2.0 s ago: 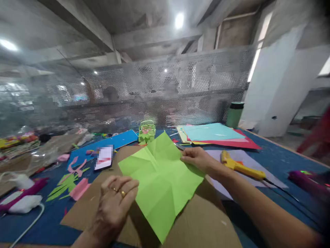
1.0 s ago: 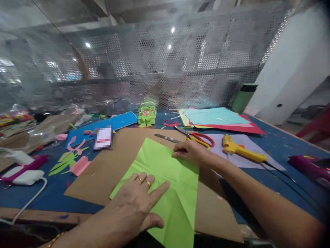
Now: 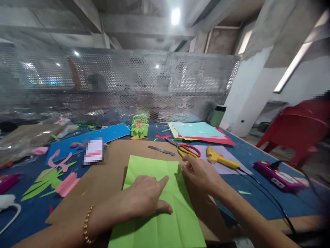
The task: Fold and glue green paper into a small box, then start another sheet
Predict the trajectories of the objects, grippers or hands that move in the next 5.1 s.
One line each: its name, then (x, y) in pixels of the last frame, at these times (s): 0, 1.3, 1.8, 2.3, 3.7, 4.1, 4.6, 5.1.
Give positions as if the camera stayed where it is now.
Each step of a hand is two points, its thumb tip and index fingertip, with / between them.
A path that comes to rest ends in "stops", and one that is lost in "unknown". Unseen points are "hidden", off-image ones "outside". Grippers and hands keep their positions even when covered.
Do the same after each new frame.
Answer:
green paper sheet: (159, 196) (149, 193) (151, 192) (154, 200) stops
left hand: (171, 213)/(168, 179) (132, 154)/(126, 166) (142, 162)/(144, 162) (147, 163)/(149, 163) (136, 179)/(145, 169) (135, 174)/(144, 176) (139, 171)/(139, 177) (131, 189)/(139, 175)
right hand: (184, 166)/(182, 163) (158, 181)/(154, 184) (159, 184)/(147, 180) (154, 188)/(140, 184) (158, 191)/(145, 189) (160, 191)/(147, 189) (155, 195)/(140, 191) (158, 194)/(137, 191)

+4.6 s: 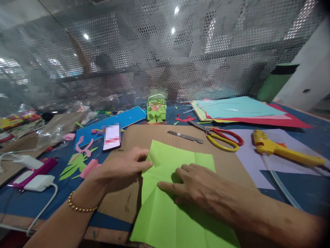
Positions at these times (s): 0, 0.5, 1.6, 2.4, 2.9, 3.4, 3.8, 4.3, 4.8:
green paper sheet: (178, 198) (177, 197) (176, 192) (177, 194) (178, 194) (182, 194) (185, 189) (191, 189) (187, 194)
yellow hot glue gun: (277, 149) (277, 149) (277, 149) (277, 149) (277, 149) (277, 149) (277, 149) (277, 149) (268, 145)
left hand: (159, 166)/(160, 172) (150, 185)/(159, 167) (147, 185)/(156, 175) (154, 173)/(158, 172) (154, 147)/(148, 166) (163, 165)/(168, 159) (165, 172)/(172, 167) (163, 173)/(170, 164) (163, 165)/(172, 165)
right hand: (179, 191)/(161, 185) (184, 190)/(157, 186) (176, 196)/(162, 189) (174, 196)/(163, 185) (175, 199)/(166, 178) (173, 198)/(173, 185) (179, 195)/(178, 189) (316, 149)/(300, 147) (280, 152)/(273, 150)

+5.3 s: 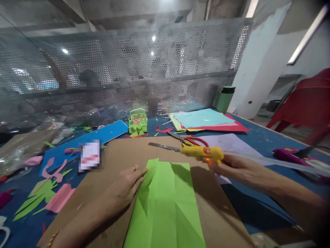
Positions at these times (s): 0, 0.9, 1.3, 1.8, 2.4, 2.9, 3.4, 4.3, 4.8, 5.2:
yellow hot glue gun: (206, 153) (184, 157) (176, 159) (177, 158) (176, 158) (176, 158) (180, 156) (188, 151) stops
left hand: (143, 177)/(149, 171) (142, 177)/(149, 171) (142, 176)/(149, 170) (141, 177)/(149, 170) (141, 177)/(150, 171) (142, 177)/(150, 171) (146, 178)/(149, 170) (150, 178)/(149, 173) (152, 174)/(157, 167) (153, 174)/(158, 168)

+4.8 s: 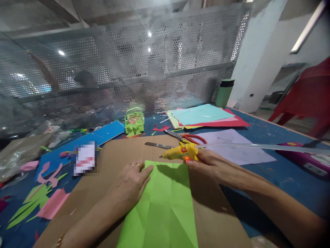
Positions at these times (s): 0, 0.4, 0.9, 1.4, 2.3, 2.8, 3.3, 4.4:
yellow hot glue gun: (183, 152) (183, 152) (189, 151) (187, 150) (170, 158) stops
left hand: (147, 175)/(152, 167) (148, 175)/(154, 168) (141, 177)/(149, 170) (147, 189)/(146, 178) (149, 197)/(142, 188) (147, 197)/(143, 187) stops
right hand: (183, 162)/(177, 162) (183, 163)/(173, 159) (190, 159)/(193, 165) (188, 158)/(194, 168) (174, 167)/(174, 167) (175, 168)/(175, 169) (174, 168)/(177, 169) (174, 167)/(185, 172)

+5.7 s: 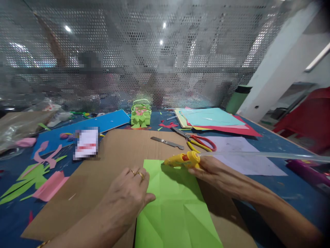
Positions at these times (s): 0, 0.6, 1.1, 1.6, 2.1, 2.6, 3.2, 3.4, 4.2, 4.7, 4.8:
green paper sheet: (171, 202) (171, 202) (172, 202) (173, 205) (175, 205) (174, 206) (178, 214) (177, 218) (175, 216) (167, 215) (165, 212)
yellow hot glue gun: (185, 160) (185, 160) (187, 158) (215, 162) (240, 165) (243, 173) stops
left hand: (148, 191)/(145, 185) (150, 190)/(146, 184) (148, 191)/(146, 183) (148, 191)/(148, 181) (149, 192)/(146, 184) (155, 191)/(147, 183) (157, 190)/(148, 185) (157, 190)/(149, 184) (156, 188)/(149, 186) (152, 188)/(149, 187) (151, 188)/(149, 186)

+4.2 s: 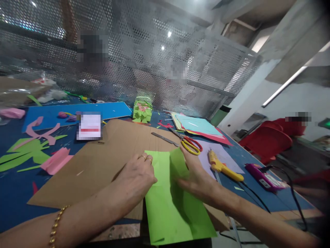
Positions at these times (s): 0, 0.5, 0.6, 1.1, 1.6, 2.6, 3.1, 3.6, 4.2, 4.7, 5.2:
green paper sheet: (173, 194) (167, 193) (165, 191) (163, 187) (163, 187) (163, 188) (164, 192) (163, 193) (163, 193) (162, 192) (164, 186)
left hand: (156, 174)/(150, 172) (152, 174)/(150, 173) (151, 174)/(150, 172) (155, 174)/(150, 171) (153, 176)/(151, 166) (154, 174)/(150, 170) (155, 175)/(150, 170) (153, 176)/(154, 164) (151, 172)/(159, 169) (153, 171)/(162, 166) (151, 172)/(162, 167)
right hand: (177, 176)/(178, 144) (172, 158)/(169, 153) (169, 161)/(165, 159) (166, 172)/(161, 163) (167, 171)/(162, 162) (172, 172)/(160, 158) (170, 173)/(165, 172) (177, 179)/(163, 170) (191, 224)/(165, 215) (185, 227)/(168, 214) (175, 178)/(166, 164)

